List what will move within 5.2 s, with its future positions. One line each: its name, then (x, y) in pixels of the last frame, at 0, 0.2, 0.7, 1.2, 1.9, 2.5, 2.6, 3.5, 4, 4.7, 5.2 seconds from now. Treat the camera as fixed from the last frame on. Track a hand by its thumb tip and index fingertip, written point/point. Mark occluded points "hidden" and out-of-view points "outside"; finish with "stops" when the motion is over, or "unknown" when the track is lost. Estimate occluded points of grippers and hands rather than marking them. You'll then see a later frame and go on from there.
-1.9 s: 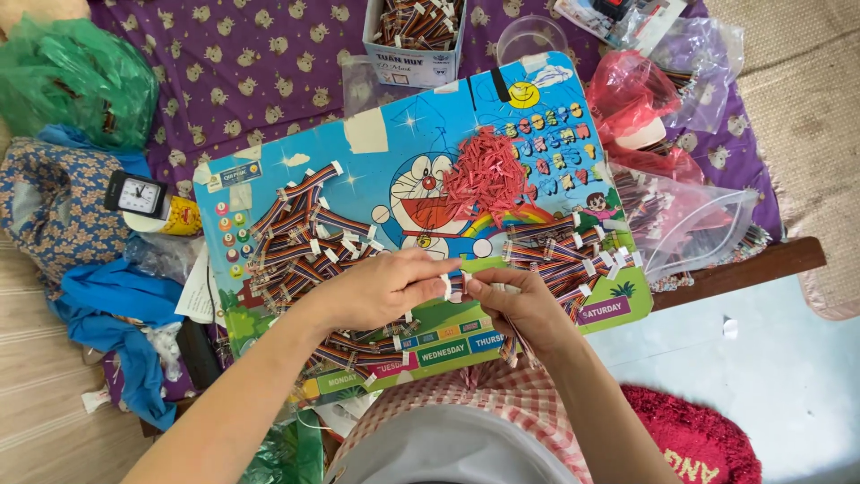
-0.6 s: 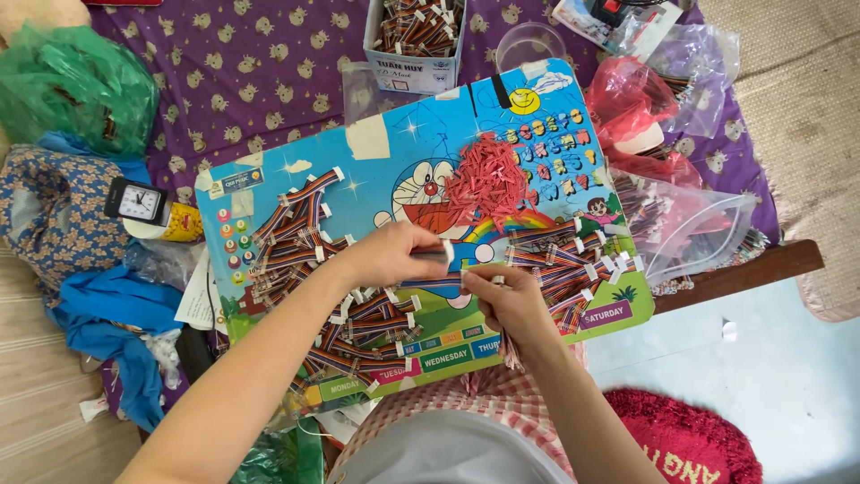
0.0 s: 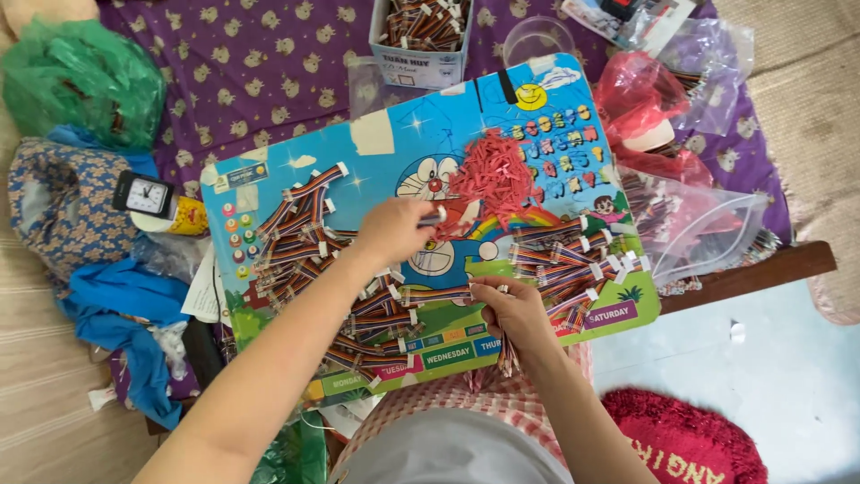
ribbon cable with white connector: (429, 218) (435, 228) (439, 247) (445, 272) (441, 293) (435, 305) (437, 308) (355, 244) (379, 240) (419, 243) (435, 281)
left hand: (436, 234)/(433, 227) (431, 241)/(434, 232) (425, 237)/(425, 233) (453, 281)/(460, 275) (461, 304)/(459, 290) (449, 303)/(460, 282) (449, 311)/(464, 288) (376, 256)/(362, 250) (399, 243)/(404, 241) (431, 259)/(425, 253) (443, 293)/(457, 285)
right hand: (471, 289)/(472, 284) (474, 288)/(473, 280) (466, 286)/(468, 278) (466, 285)/(467, 279) (470, 292)/(463, 299) (476, 296)/(472, 303) (472, 302)/(469, 308) (516, 279)/(504, 294) (466, 280)/(469, 269) (470, 294)/(466, 284) (462, 297)/(461, 286)

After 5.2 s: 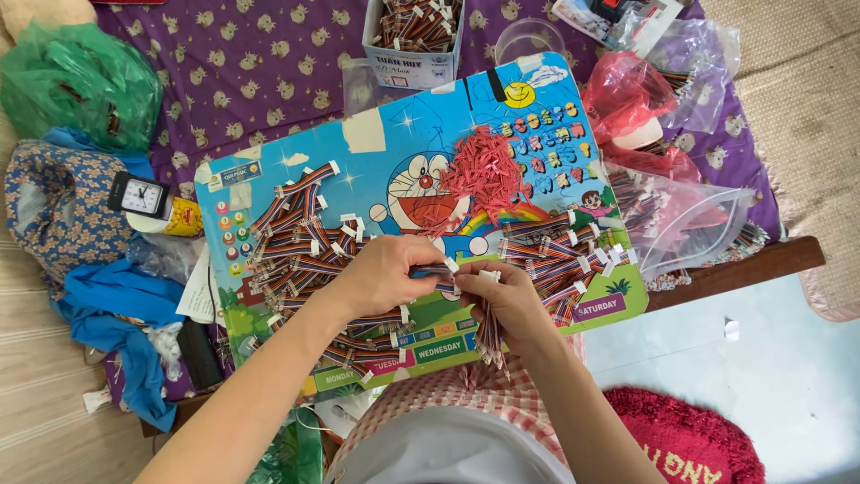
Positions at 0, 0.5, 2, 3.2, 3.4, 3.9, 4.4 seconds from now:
bundle of ribbon cables: (488, 325) (495, 330) (500, 334) (504, 338) (491, 327) (514, 308) (572, 254)
ribbon cable with white connector: (430, 269) (439, 291) (425, 282) (433, 291) (444, 290) hidden hidden
left hand: (438, 280)/(452, 272) (441, 294)/(455, 296) (456, 308)/(465, 275) (453, 302)/(464, 274) (463, 297)/(468, 291) (524, 353)/(513, 318) (568, 282)/(538, 276)
right hand: (458, 285)/(456, 275) (465, 281)/(462, 274) (465, 287)/(459, 287) (465, 293)/(460, 297) (486, 273)/(475, 276) (533, 282)/(525, 287) (635, 259)/(631, 261)

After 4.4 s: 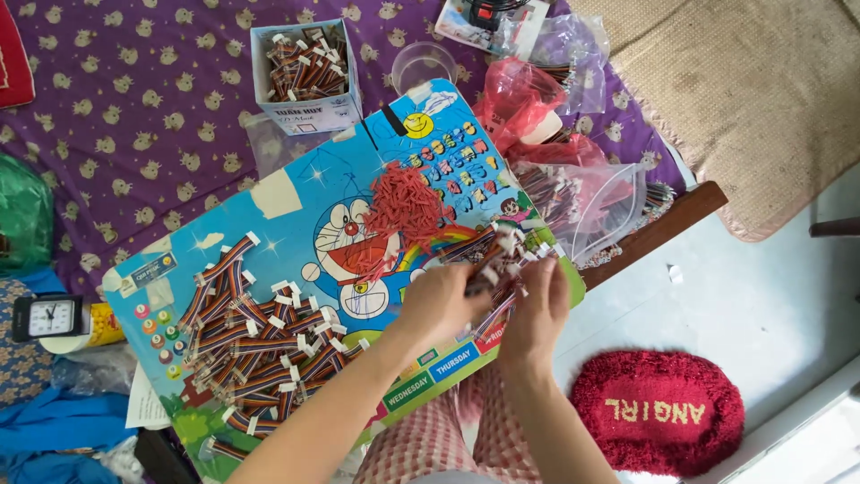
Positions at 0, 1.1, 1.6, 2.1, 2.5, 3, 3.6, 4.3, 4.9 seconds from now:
ribbon cable with white connector: hidden hidden (371, 325) (373, 283) (411, 320) (416, 346) (413, 347) (398, 360) (405, 367)
striped ribbon cable: hidden hidden (399, 346) (416, 331) hidden hidden hidden hidden hidden
left hand: (497, 295)/(471, 295) (341, 384)/(332, 371) (396, 332)/(397, 330) (385, 293)/(379, 290) (415, 324)/(433, 302) (441, 345)/(435, 319) (433, 347)/(432, 322) (427, 360)/(426, 325) (428, 364)/(436, 381)
right hand: (548, 259)/(549, 256) (537, 245)/(529, 234) (428, 330)/(418, 327) (438, 308)/(430, 309) (440, 316)/(434, 327) (452, 320)/(446, 324) (447, 332)/(433, 296) (443, 327)/(433, 336) (426, 355)/(417, 372)

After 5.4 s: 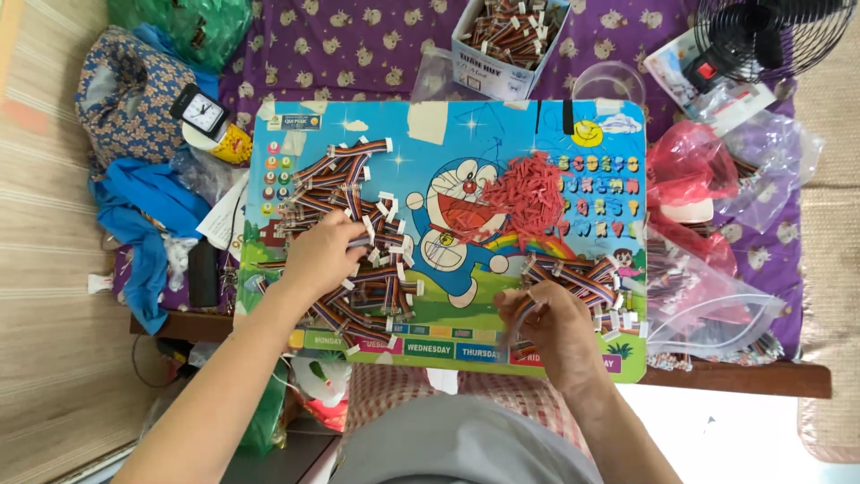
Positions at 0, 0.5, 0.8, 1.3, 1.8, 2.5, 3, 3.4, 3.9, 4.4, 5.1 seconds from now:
ribbon cable with white connector: (357, 238) (435, 268) (448, 213) (465, 268) (454, 280) (445, 295) (421, 259) (344, 252) (446, 247) (475, 202) (462, 274)
striped ribbon cable: hidden (430, 300) (443, 304) hidden hidden hidden (447, 293) hidden hidden hidden hidden
striped ribbon cable: hidden hidden hidden hidden hidden hidden hidden hidden (444, 299) (463, 278) hidden
left hand: (366, 255)/(365, 234) (451, 287)/(451, 284) (457, 233)/(455, 229) (482, 285)/(485, 277) (472, 289)/(476, 276) (465, 304)/(479, 284) (448, 289)/(442, 272) (345, 268)/(350, 251) (476, 270)/(469, 264) (484, 221)/(472, 219) (479, 293)/(483, 273)
right hand: (530, 288)/(517, 301) (454, 295)/(460, 290) (473, 296)/(474, 291) (485, 278)/(484, 273) (483, 286)/(477, 282) (474, 298)/(470, 288) (490, 286)/(484, 296) (519, 268)/(521, 287) (480, 287)/(476, 282) (499, 283)/(494, 268) (490, 287)/(493, 262)

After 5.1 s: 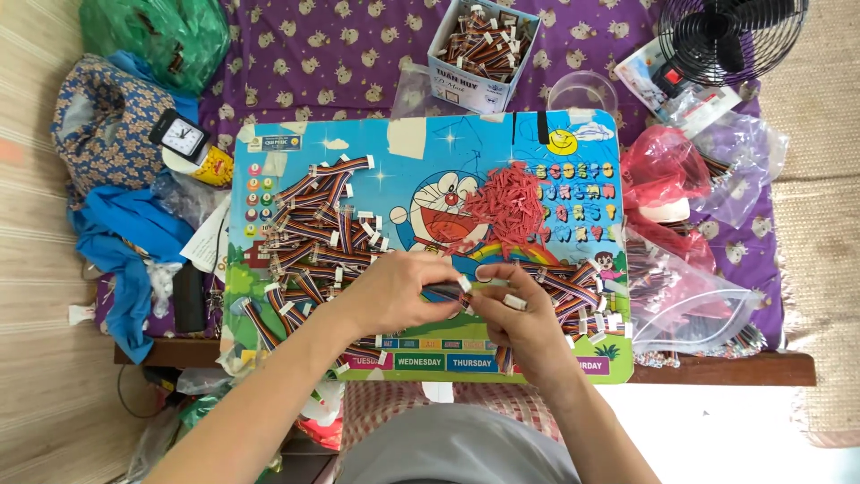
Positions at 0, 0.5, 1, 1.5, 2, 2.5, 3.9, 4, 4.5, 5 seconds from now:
ribbon cable with white connector: (445, 289) (435, 305) (429, 312) (388, 283) (361, 275) (436, 217) (448, 267) (450, 273) (451, 287) (438, 285)
left hand: (462, 308)/(466, 287) (460, 309)/(467, 295) (445, 323)/(458, 301) (417, 302)/(418, 287) (371, 288)/(371, 286) (445, 232)/(438, 227) (462, 276)/(468, 278) (463, 283)/(469, 283) (459, 297)/(468, 296) (457, 293)/(464, 280)
right hand: (473, 301)/(475, 276) (472, 301)/(461, 304) (453, 312)/(446, 305) (460, 302)/(452, 312) (487, 287)/(481, 286) (458, 304)/(457, 304) (463, 292)/(461, 287) (466, 292)/(462, 290) (472, 295)/(472, 293) (465, 299)/(460, 297)

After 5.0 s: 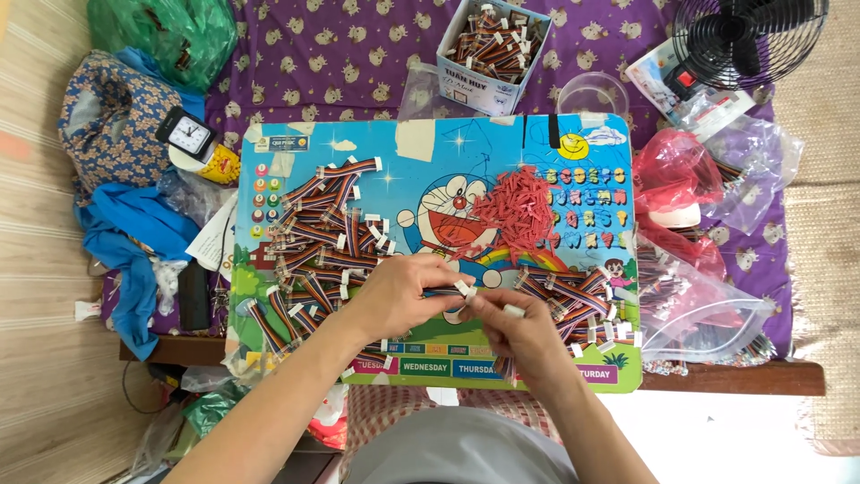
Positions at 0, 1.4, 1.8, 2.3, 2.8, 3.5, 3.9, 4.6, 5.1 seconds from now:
ribbon cable with white connector: (443, 290) (419, 273) (378, 292) (390, 292) (390, 286) (452, 228) (452, 274) (444, 294) (431, 302)
striped ribbon cable: hidden hidden hidden hidden hidden (441, 304) (447, 306) (459, 311) (467, 315)
left hand: (463, 299)/(470, 286) (453, 290)/(440, 281) (397, 309)/(380, 320) (406, 302)/(385, 305) (396, 301)/(390, 300) (453, 244)/(448, 238) (463, 293)/(468, 291) (466, 308)/(474, 289) (462, 317)/(473, 298)
right hand: (470, 304)/(465, 302) (488, 296)/(479, 301) (497, 293)/(501, 294) (472, 301)/(465, 301) (461, 299)/(454, 301) (473, 301)/(467, 289) (471, 283)/(468, 283) (476, 298)/(466, 299) (474, 302)/(463, 308)

